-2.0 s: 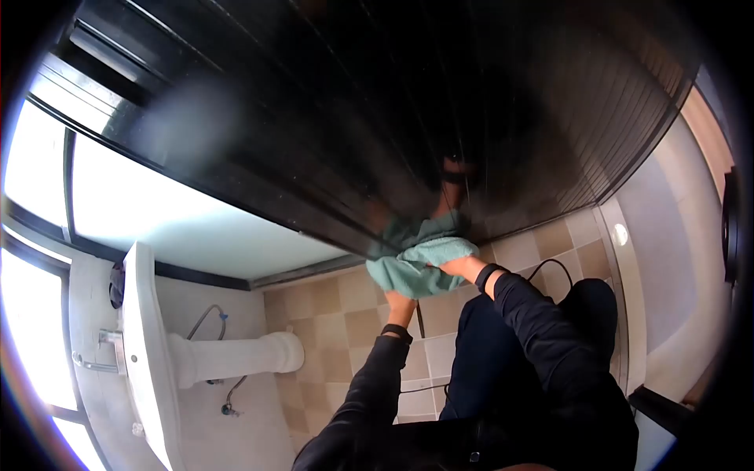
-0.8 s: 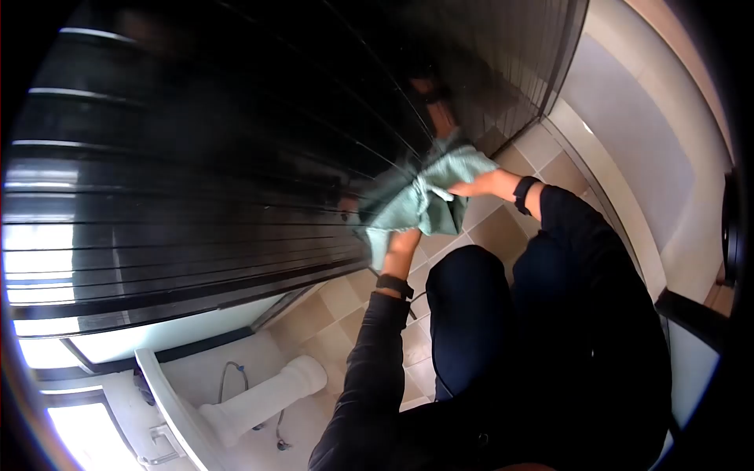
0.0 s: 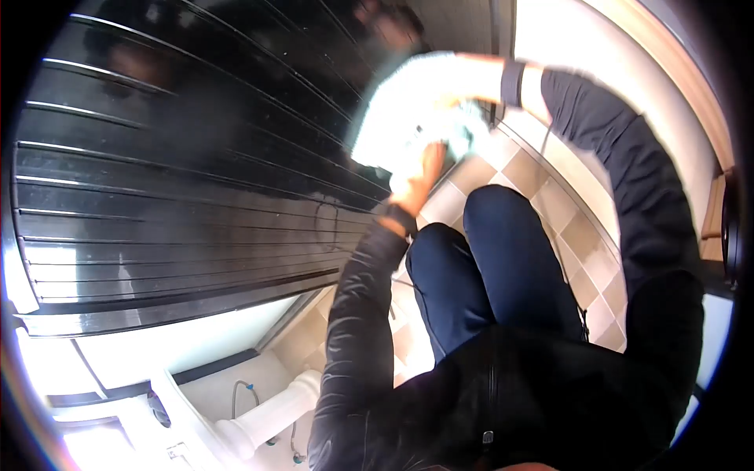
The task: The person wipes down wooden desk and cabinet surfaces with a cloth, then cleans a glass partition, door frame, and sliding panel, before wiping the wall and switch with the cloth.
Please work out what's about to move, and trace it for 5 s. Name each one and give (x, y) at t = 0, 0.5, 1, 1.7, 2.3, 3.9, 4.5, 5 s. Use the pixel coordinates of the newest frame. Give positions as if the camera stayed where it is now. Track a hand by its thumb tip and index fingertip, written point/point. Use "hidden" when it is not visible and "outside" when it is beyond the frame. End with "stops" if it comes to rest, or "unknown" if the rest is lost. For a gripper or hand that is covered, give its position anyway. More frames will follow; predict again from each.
green cleaning cloth: (415, 115) (444, 142) (461, 158) (361, 257) (192, 97) hidden hidden hidden

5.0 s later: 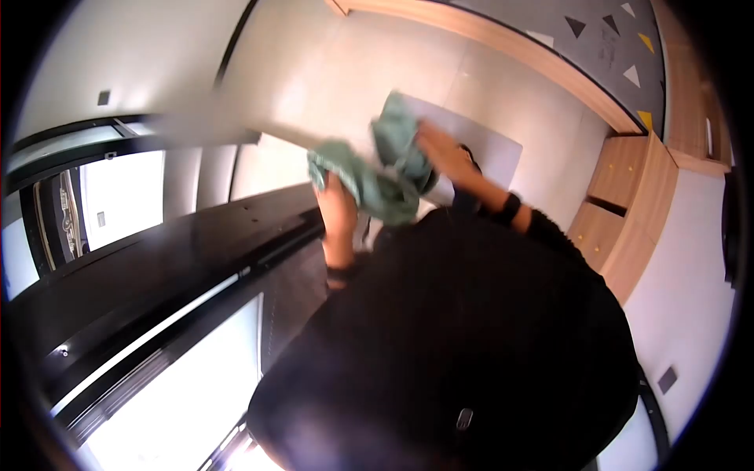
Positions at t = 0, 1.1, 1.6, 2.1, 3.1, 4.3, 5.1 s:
green cleaning cloth: (379, 174) (274, 52) (207, 92) (121, 118) (134, 150) (78, 166) (109, 151)
left hand: (341, 178)/(336, 160) (220, 84)/(216, 83) (196, 136)/(192, 135) (110, 165)/(106, 170) (139, 140)/(133, 148) (95, 154)/(85, 162) (117, 142)/(106, 150)
right hand: (417, 138)/(412, 128) outside (205, 52)/(207, 58) (123, 71)/(123, 74) (134, 142)/(133, 144) (76, 160)/(71, 161) (108, 148)/(103, 148)

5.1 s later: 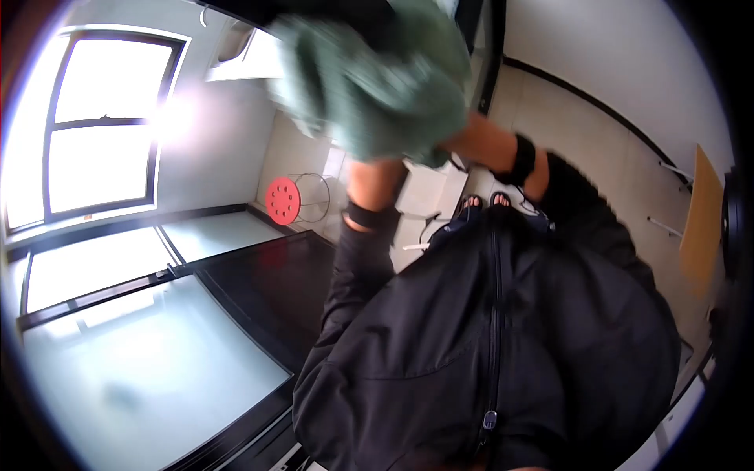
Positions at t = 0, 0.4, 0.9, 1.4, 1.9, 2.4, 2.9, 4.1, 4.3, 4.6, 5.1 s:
green cleaning cloth: (377, 88) (395, 113) (373, 86) (413, 116) (333, 66) (439, 140) (424, 123) (445, 101) (472, 20) outside (463, 2)
left hand: (410, 98)/(376, 70) (429, 124)/(404, 103) (426, 101)/(387, 68) (444, 133)/(419, 109) (393, 66)/(340, 38) (449, 148)/(423, 122) (454, 148)/(456, 122) (455, 106)/(425, 101) (487, 36)/(472, 16) (504, 9)/(497, 3) (483, 31)/(473, 20)
right hand: (385, 81)/(381, 44) (405, 101)/(403, 69) (383, 79)/(374, 40) (410, 108)/(419, 81) (318, 16)/outside (424, 132)/(426, 107) (430, 137)/(423, 119) (462, 81)/(443, 71) (475, 7)/outside outside outside

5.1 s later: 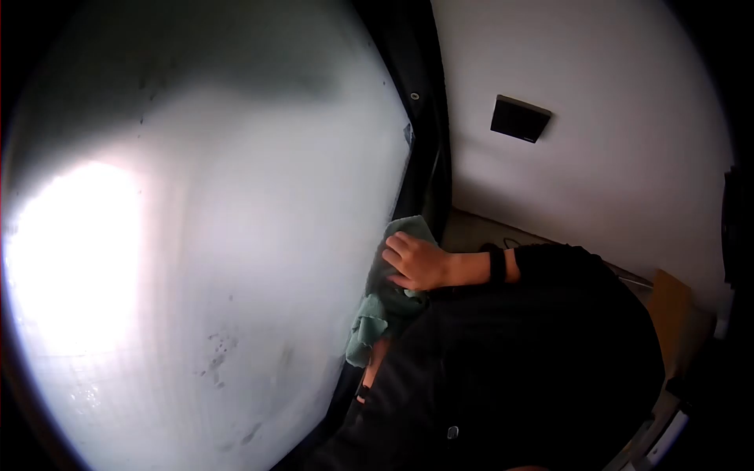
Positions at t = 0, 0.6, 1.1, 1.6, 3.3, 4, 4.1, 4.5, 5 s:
green cleaning cloth: (384, 294) (400, 213) (417, 283) (367, 445) (364, 451) outside outside (402, 342) (240, 329)
left hand: (404, 307)/(397, 293) (441, 200)/(416, 175) (441, 277)/(406, 269) (379, 444)/(348, 457) (328, 465)/(313, 466) unknown
right hand: (393, 281)/(389, 258) (422, 181)/(408, 172) (421, 264)/(405, 256) (377, 458)/(350, 457) (348, 430)/(321, 439) unknown

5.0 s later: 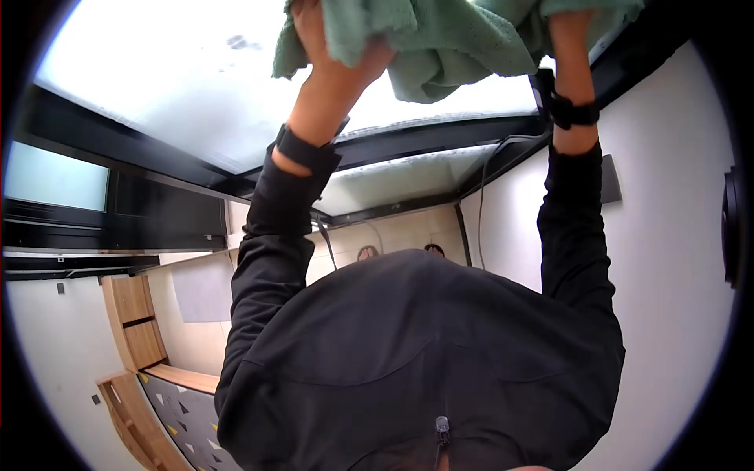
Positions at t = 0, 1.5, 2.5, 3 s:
green cleaning cloth: (448, 41) (530, 148) (604, 176) (564, 202)
left hand: (402, 40)/(388, 2) (532, 182)/(538, 151) (586, 213)/(605, 196) (547, 230)/(567, 212)
right hand: outside (543, 153)/(555, 138) (588, 192)/(608, 182) (554, 213)/(576, 201)

